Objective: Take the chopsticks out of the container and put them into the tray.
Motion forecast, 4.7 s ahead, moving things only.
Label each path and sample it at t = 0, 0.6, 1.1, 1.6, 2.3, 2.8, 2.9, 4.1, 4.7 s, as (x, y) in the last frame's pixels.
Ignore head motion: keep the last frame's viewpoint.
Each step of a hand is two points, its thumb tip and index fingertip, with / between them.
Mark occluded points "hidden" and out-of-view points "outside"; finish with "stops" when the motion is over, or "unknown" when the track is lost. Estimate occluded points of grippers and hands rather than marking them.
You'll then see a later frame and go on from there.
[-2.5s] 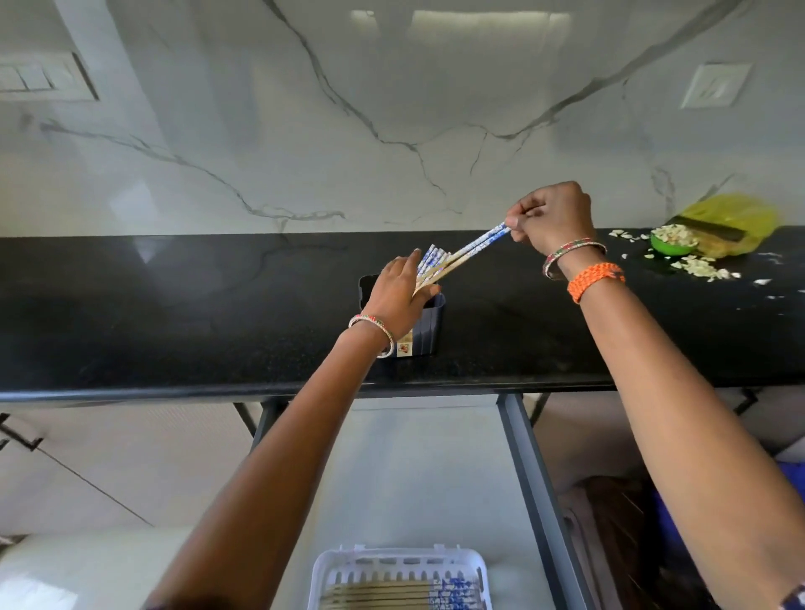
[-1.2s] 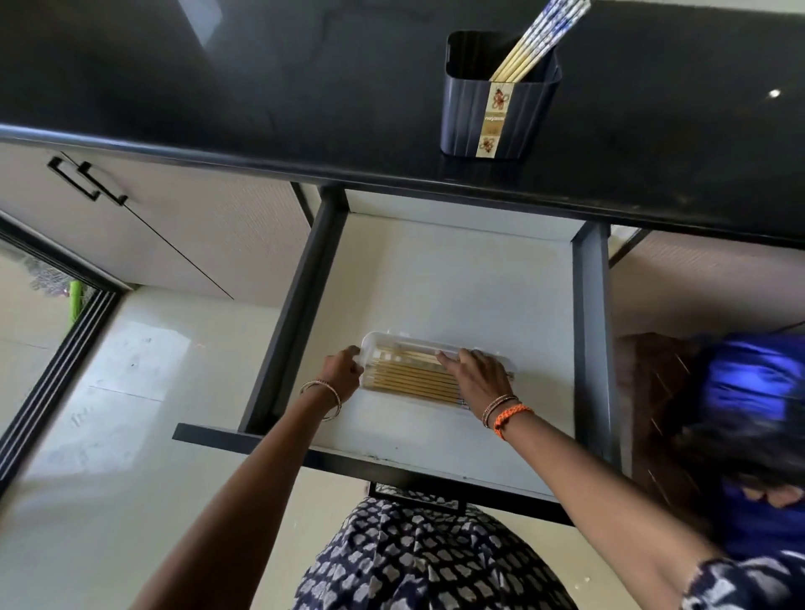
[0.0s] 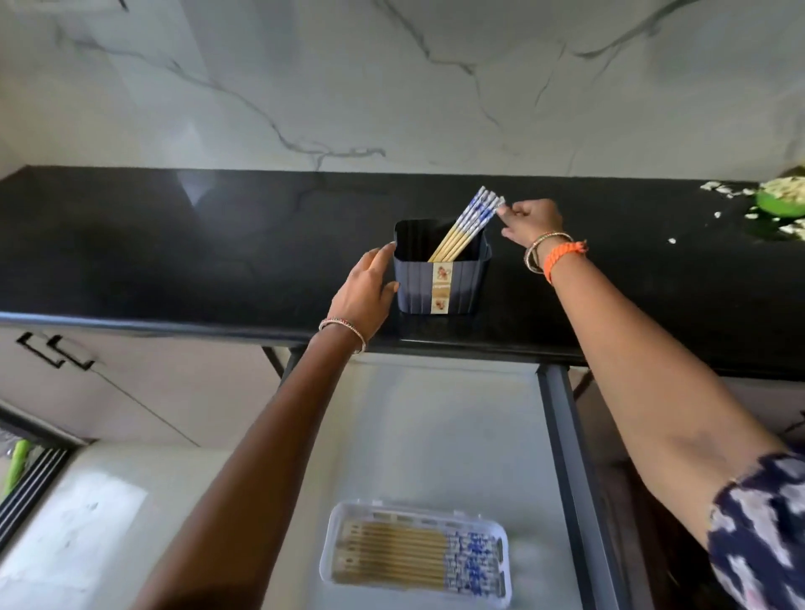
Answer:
pair of wooden chopsticks with blue-white tops: (468, 238) (468, 238) (567, 187) (502, 315) (413, 534) (409, 564) (409, 565) hidden hidden
left hand: (395, 281)/(392, 241) (409, 281)/(418, 253) (487, 243)/(488, 189) (436, 322)/(425, 319) (307, 551)/(312, 551) (321, 541)/(328, 581) (320, 540)/(330, 579) (410, 273)/(416, 245) (421, 283)/(417, 245)
right hand: (496, 209)/(503, 226) (501, 200)/(503, 196) (656, 158)/(656, 144) (550, 309)/(549, 282) (432, 540)/(412, 526) (434, 570)/(414, 553) (435, 570)/(415, 555) (505, 205)/(514, 200) (503, 202)/(505, 199)

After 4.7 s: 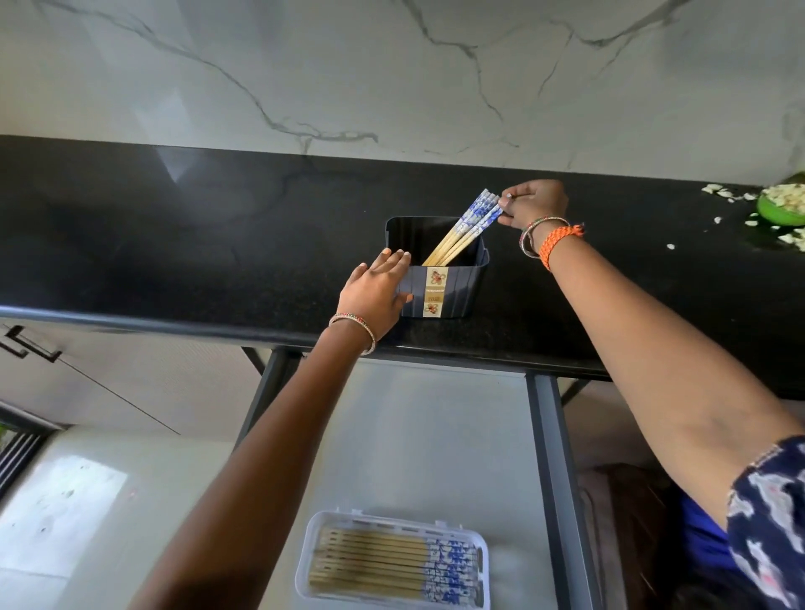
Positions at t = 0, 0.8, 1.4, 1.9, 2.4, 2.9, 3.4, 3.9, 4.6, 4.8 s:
pair of wooden chopsticks with blue-white tops: (468, 239) (436, 413) (390, 560) (389, 562) hidden hidden hidden hidden hidden hidden
pair of wooden chopsticks with blue-white tops: hidden hidden hidden hidden (461, 239) (461, 239) (462, 239) (503, 225) (418, 504) (403, 546)
left hand: (409, 289)/(406, 247) (422, 416)/(407, 409) (289, 552)/(296, 533) (301, 540)/(310, 571) (301, 442)/(314, 441) (418, 253)/(422, 236) (408, 262)/(419, 262) (441, 240)/(443, 208) (363, 497)/(365, 474) (291, 538)/(302, 507)
right hand: (500, 204)/(502, 200) (465, 422)/(456, 387) (433, 575)/(400, 554) (420, 573)/(396, 554) (422, 458)/(399, 457) (507, 220)/(504, 210) (496, 204)/(499, 202) (572, 170)/(578, 164) (430, 511)/(399, 482) (427, 553)/(385, 531)

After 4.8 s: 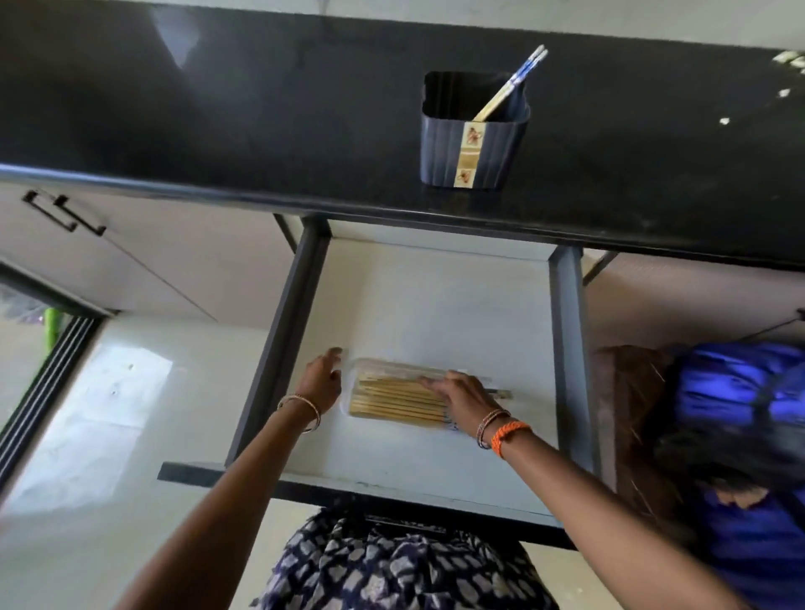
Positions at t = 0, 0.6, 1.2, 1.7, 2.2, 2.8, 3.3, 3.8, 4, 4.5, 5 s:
pair of wooden chopsticks with blue-white tops: (430, 384) (409, 392) hidden hidden hidden hidden hidden hidden hidden hidden hidden
pair of wooden chopsticks with blue-white tops: (503, 92) (503, 92) (503, 92) (503, 92) (507, 95) (519, 108) (436, 340) (413, 385) (412, 386) hidden hidden
left hand: (335, 373)/(342, 352) (349, 398)/(353, 396) (396, 206)/(402, 181) (423, 132)/(446, 111) (426, 141)/(452, 106) (462, 122)/(448, 110) (397, 332)/(398, 326) (342, 398)/(346, 387) (341, 399)/(346, 395) (344, 400)/(345, 375) (364, 425)/(367, 419)
right hand: (451, 389)/(415, 372) (403, 398)/(425, 410) (500, 196)/(486, 192) (554, 52)/(553, 50) (544, 49)/(546, 46) (616, 89)/(622, 77) (464, 351)/(446, 328) (433, 384)/(431, 397) (451, 394)/(428, 374) (456, 400)/(425, 371) (455, 433)/(453, 438)

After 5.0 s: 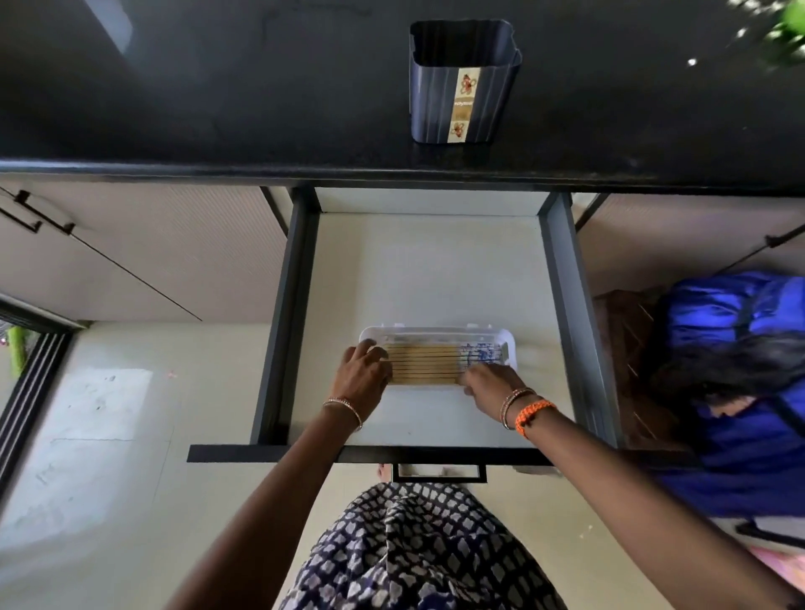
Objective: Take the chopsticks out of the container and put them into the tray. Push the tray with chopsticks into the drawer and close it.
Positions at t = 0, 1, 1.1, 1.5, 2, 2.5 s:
clear plastic tray: (436, 357) (439, 392) (439, 392) (438, 344) (433, 242) hidden
kitchen drawer with ribbed beige front: (431, 330) (432, 311) (433, 311) (432, 277) (432, 232) (433, 215)
left hand: (385, 387)/(387, 382) (412, 495)/(423, 479) (417, 489)/(427, 480) (420, 418)/(427, 412) (419, 308)/(422, 305) (418, 250)/(422, 247)
right hand: (475, 383)/(473, 389) (463, 493)/(448, 487) (462, 501)/(453, 499) (454, 428)/(448, 431) (446, 341)/(442, 337) (439, 244)/(435, 246)

